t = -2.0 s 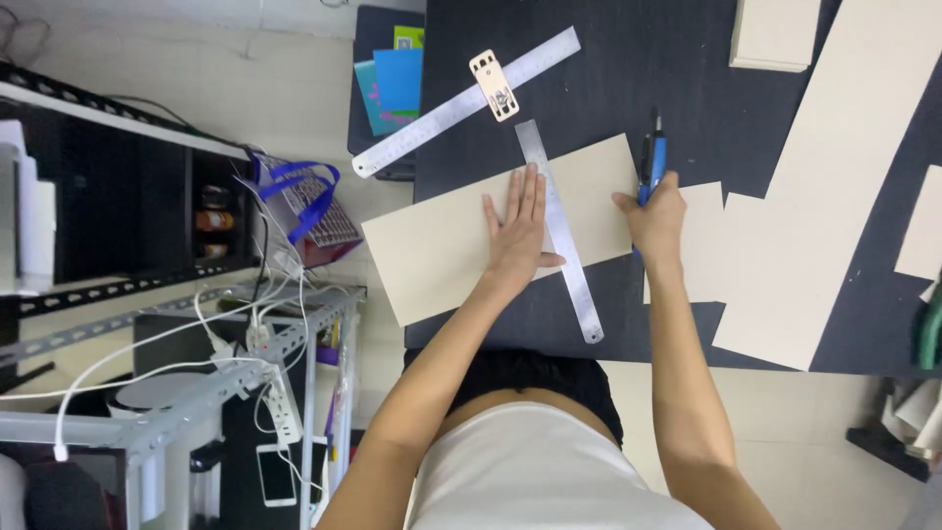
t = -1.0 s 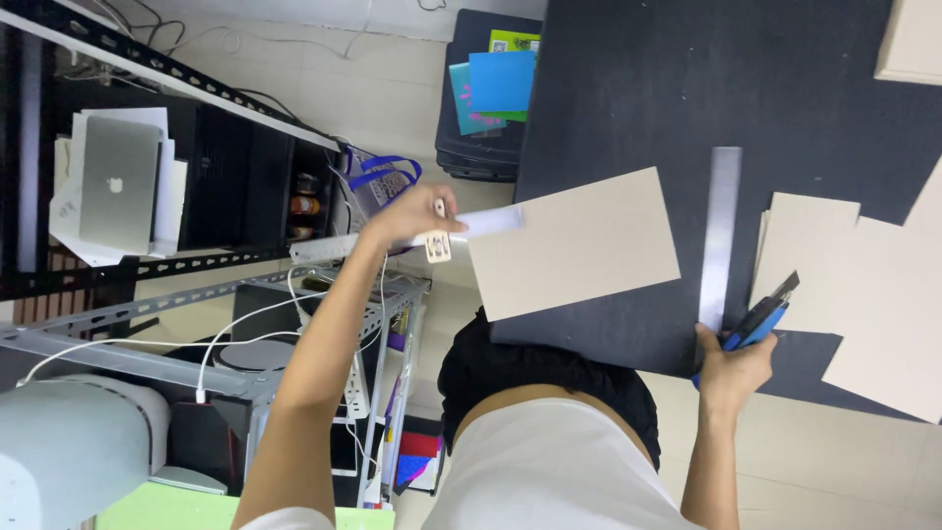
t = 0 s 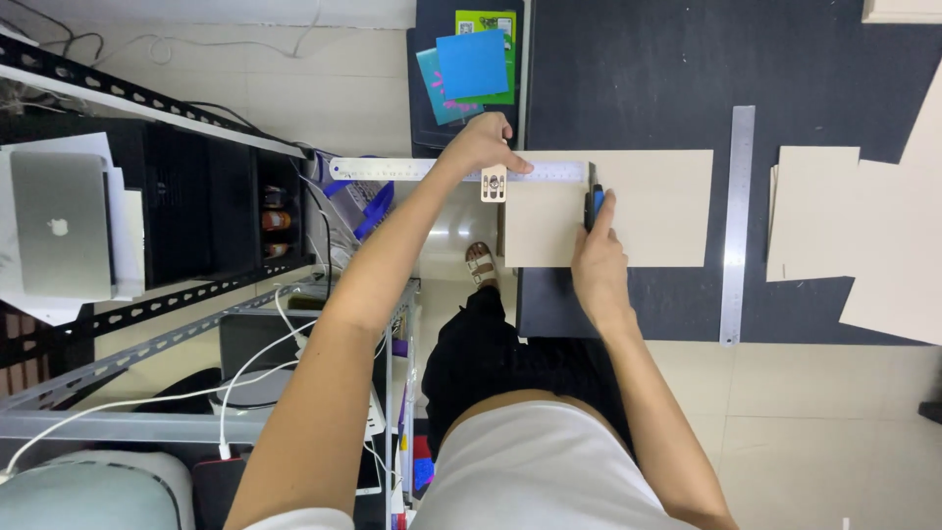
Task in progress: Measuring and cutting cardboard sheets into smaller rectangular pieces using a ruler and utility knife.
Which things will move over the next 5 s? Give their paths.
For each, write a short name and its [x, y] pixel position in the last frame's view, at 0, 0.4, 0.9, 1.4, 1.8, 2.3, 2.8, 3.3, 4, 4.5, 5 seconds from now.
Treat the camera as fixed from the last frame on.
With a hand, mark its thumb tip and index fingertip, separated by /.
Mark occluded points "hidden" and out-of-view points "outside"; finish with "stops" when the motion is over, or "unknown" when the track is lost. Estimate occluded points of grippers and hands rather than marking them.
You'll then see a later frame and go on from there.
blue utility knife: [595, 209] [589, 210] [629, 225] [591, 262] [659, 297] [698, 138] [643, 190] [607, 210] [619, 240] [605, 276] [594, 302]
steel ruler with wooden stop: [459, 171] [454, 169] [460, 206] [462, 236] [460, 242] [423, 257] [447, 177] [454, 184] [456, 199] [462, 261] [464, 264]
cardboard sheet: [609, 209] [605, 208] [609, 208] [611, 205] [610, 207] [633, 181] [598, 216] [604, 218] [607, 216] [609, 218] [613, 222]
left hand: [529, 176]/[509, 144] [529, 173]/[507, 139] [530, 209]/[514, 166] [535, 235]/[510, 190] [537, 240]/[520, 201] [487, 287]/[486, 247] [512, 178]/[499, 140] [523, 184]/[507, 157] [526, 195]/[502, 145] [538, 260]/[508, 214] [538, 263]/[509, 220]
right hand: [584, 234]/[609, 198] [587, 240]/[601, 202] [617, 239]/[643, 202] [591, 295]/[593, 256] [624, 304]/[663, 281] [675, 149]/[693, 101] [625, 198]/[658, 166] [603, 236]/[618, 195] [616, 252]/[627, 214] [601, 300]/[610, 261] [599, 335]/[598, 289]

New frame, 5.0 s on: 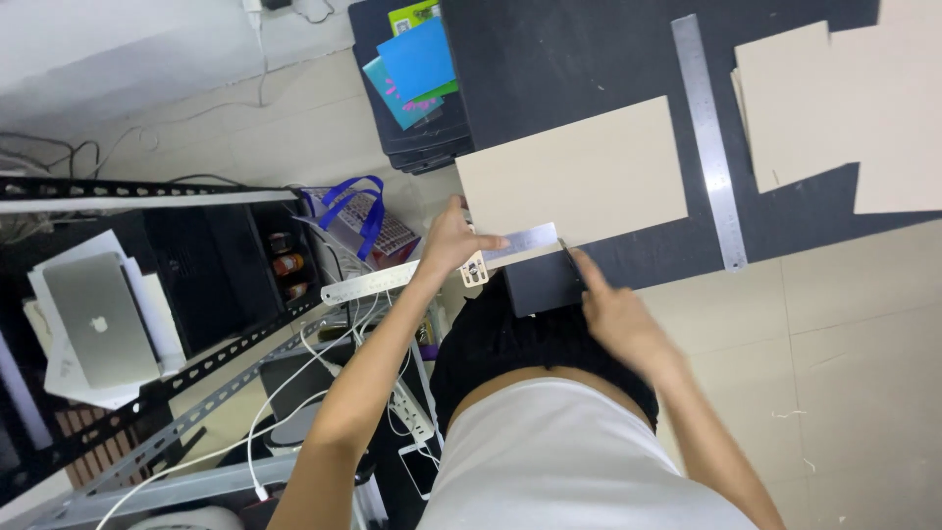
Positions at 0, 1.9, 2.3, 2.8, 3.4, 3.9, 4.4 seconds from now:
blue utility knife: [575, 268] [694, 184] [681, 195] [673, 192] [674, 193] [673, 192] [631, 92]
plain steel ruler: [709, 143] [709, 143] [657, 88] [646, 83] [645, 82] [640, 89] [630, 103]
cardboard sheet: [574, 183] [618, 131] [610, 134] [606, 132] [606, 133] [603, 135] [600, 141]
left hand: [509, 245]/[473, 209] [619, 51]/outside [632, 185]/[600, 91] stops
right hand: [588, 299]/[577, 254] [702, 217]/[699, 173] [692, 225]/[687, 185] [692, 230]/[682, 186] [689, 230]/[681, 184] [688, 228]/[679, 184] [648, 118]/[631, 76]

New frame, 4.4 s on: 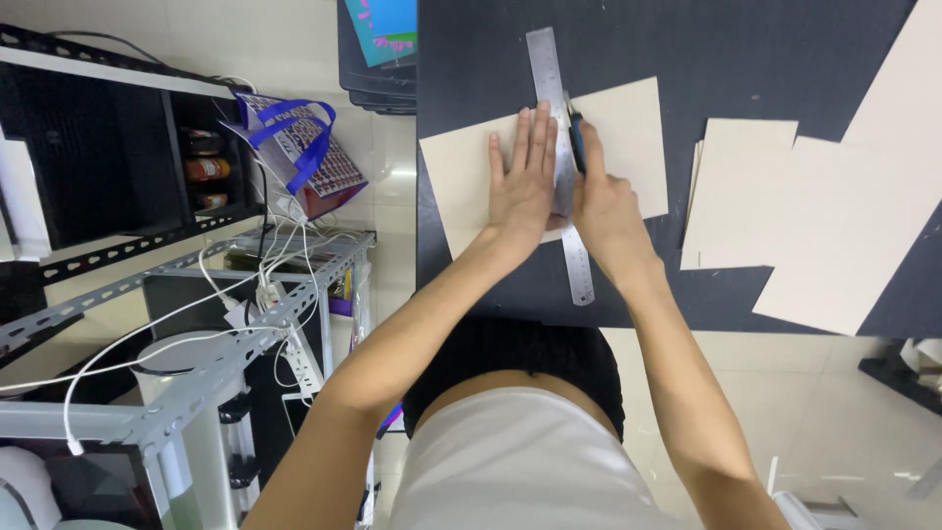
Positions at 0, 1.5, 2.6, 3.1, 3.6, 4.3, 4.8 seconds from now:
blue utility knife: [577, 143] [585, 283] [531, 281] [533, 274] stops
plain steel ruler: [561, 166] [560, 167] [486, 182] [505, 176] stops
cardboard sheet: [543, 171] [494, 186] stops
left hand: [559, 225]/[553, 119] [558, 225]/[551, 120] [491, 244]/[471, 138] [513, 238]/[490, 133] stops
right hand: [585, 176]/[582, 125] [597, 322]/[590, 269] [529, 314]/[539, 268] stops

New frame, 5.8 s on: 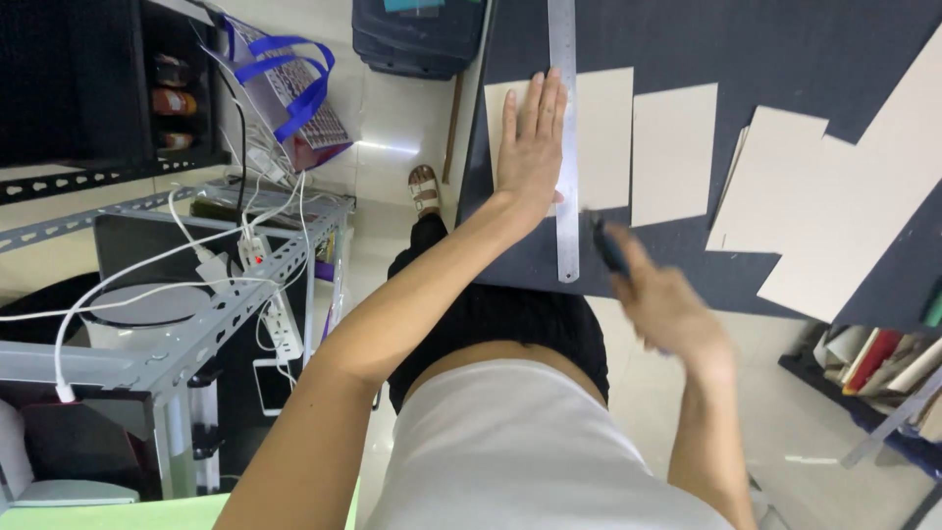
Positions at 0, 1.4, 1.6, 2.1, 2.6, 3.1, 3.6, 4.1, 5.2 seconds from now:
blue utility knife: [611, 253] [644, 132] [709, 168] outside [872, 220] [854, 182] [904, 238] [856, 218] outside
plain steel ruler: [565, 135] [577, 162] [572, 169] [622, 200] stops
cardboard sheet: [530, 147] [529, 164] [526, 170] [643, 165] [667, 193] [766, 208] [777, 176] [778, 186] [797, 26]
thin stack of cardboard rectangles: [726, 190] [726, 190] [726, 190] [726, 190] [726, 190] [759, 234] [748, 198] [754, 186] [781, 62]
small cardboard rectangle: [673, 155] [673, 155] [673, 155] [673, 155] [685, 196] [775, 187] hidden hidden hidden
narrow cardboard offcut: [603, 140] [597, 128] [631, 163] outside outside stops
long cardboard strip: [868, 184] [868, 184] [868, 184] [868, 184] [868, 184] [868, 184] [868, 184] [868, 184] outside
left hand: [554, 203]/[563, 90] [550, 193]/[569, 87] [539, 148]/[547, 74] [672, 114]/[672, 116] [690, 193]/[702, 132] [789, 206]/[852, 89] [744, 185]/[734, 155] [773, 187]/[782, 151] outside
right hand: [618, 268]/[612, 220] [590, 180]/[639, 166] [652, 201]/[687, 194] outside [810, 235]/[851, 236] [800, 222]/[832, 200] [855, 236]/[902, 204] [806, 223]/[849, 185] outside

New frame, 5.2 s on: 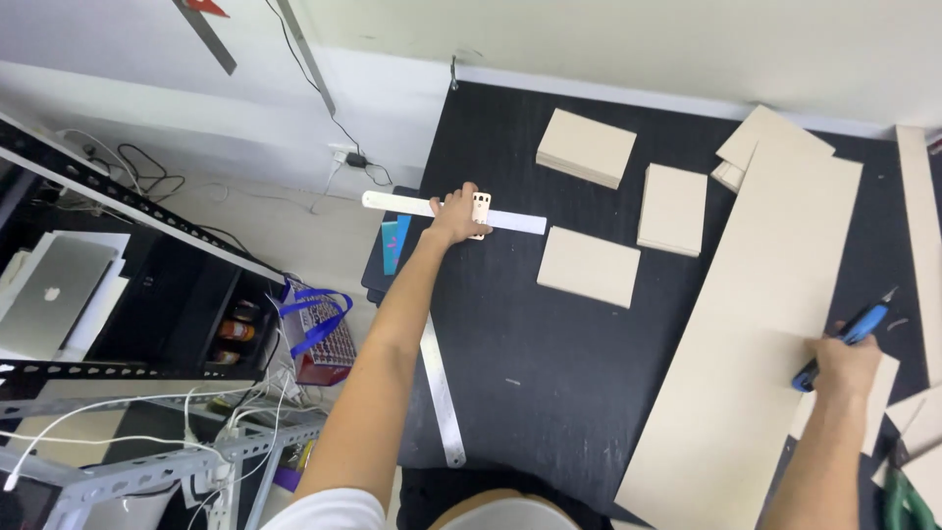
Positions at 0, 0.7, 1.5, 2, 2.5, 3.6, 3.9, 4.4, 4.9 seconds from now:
blue utility knife: [852, 334] [599, 338] [438, 373] [390, 351] [409, 369] [377, 407] [568, 465] [676, 423] [666, 327]
steel ruler with wooden stop: [453, 212] [327, 314] [322, 339] [322, 325] [329, 328] [305, 369] [287, 373] [284, 333] [284, 304]
long cardboard strip: [751, 331] [575, 402] [496, 366] [505, 359] [441, 353] [479, 364] [487, 368] [579, 345] [588, 329]
left hand: [490, 230]/[475, 197] [350, 305]/[331, 305] [368, 333]/[368, 322] [370, 322]/[368, 313] [368, 327]/[370, 313] [355, 366]/[360, 341] [342, 373]/[357, 338] [318, 337]/[317, 324] [306, 284]/[312, 268]
right hand: [815, 338]/[833, 324] [592, 353]/[595, 340] [419, 388]/[446, 366] [384, 375]/[402, 347] [398, 373]/[419, 351] [368, 436]/[383, 399] [564, 440]/[581, 452] [701, 385]/[704, 390] [631, 324]/[678, 306]

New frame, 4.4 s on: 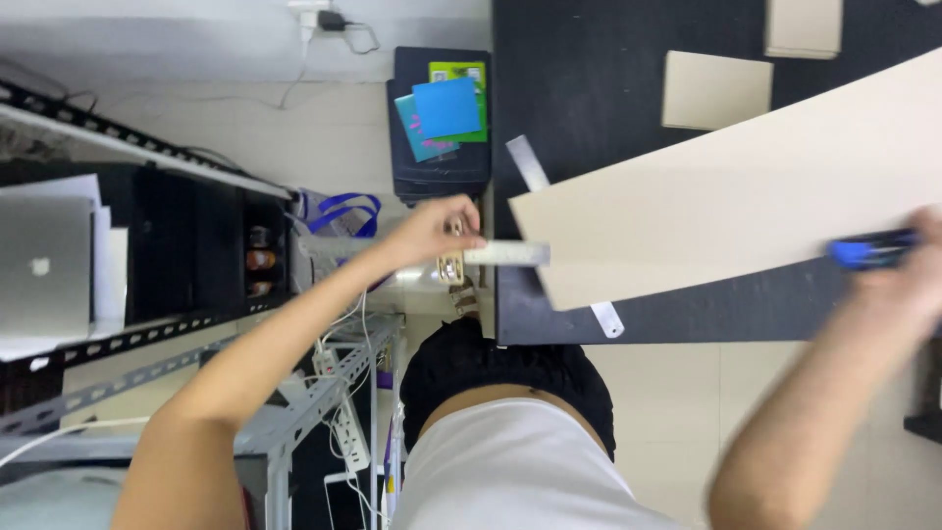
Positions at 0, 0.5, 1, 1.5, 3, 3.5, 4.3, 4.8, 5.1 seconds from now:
blue utility knife: [880, 249] [862, 152] [705, 145] [644, 172] [594, 195] [600, 271] [796, 436] [767, 250] [586, 212]
plain steel ruler: [531, 169] [531, 169] [531, 169] [531, 169] [531, 169] [571, 260] [749, 332] [835, 265] [835, 265]
steel ruler with wooden stop: [427, 252] [390, 220] [403, 207] [402, 150] [421, 181] [406, 150] [414, 172] [420, 214] [424, 225]
long cardboard strip: [765, 191] [772, 172] [717, 200] [715, 174] [691, 180] [686, 165] [690, 168] stops
left hand: [483, 247]/[476, 233] [428, 189]/[422, 169] [430, 173]/[413, 163] [424, 126]/[404, 116] [492, 176]/[471, 150] [476, 143]/[456, 121] [477, 156]/[458, 142] [482, 201]/[468, 171] [493, 216]/[475, 190]
right hand: [918, 205]/[921, 210] [820, 156]/[869, 125] [687, 164]/[694, 131] [627, 168]/[646, 148] [571, 213]/[606, 174] [579, 298]/[608, 286] [772, 405]/[787, 417] [742, 239]/[768, 244] [576, 220]/[589, 201]

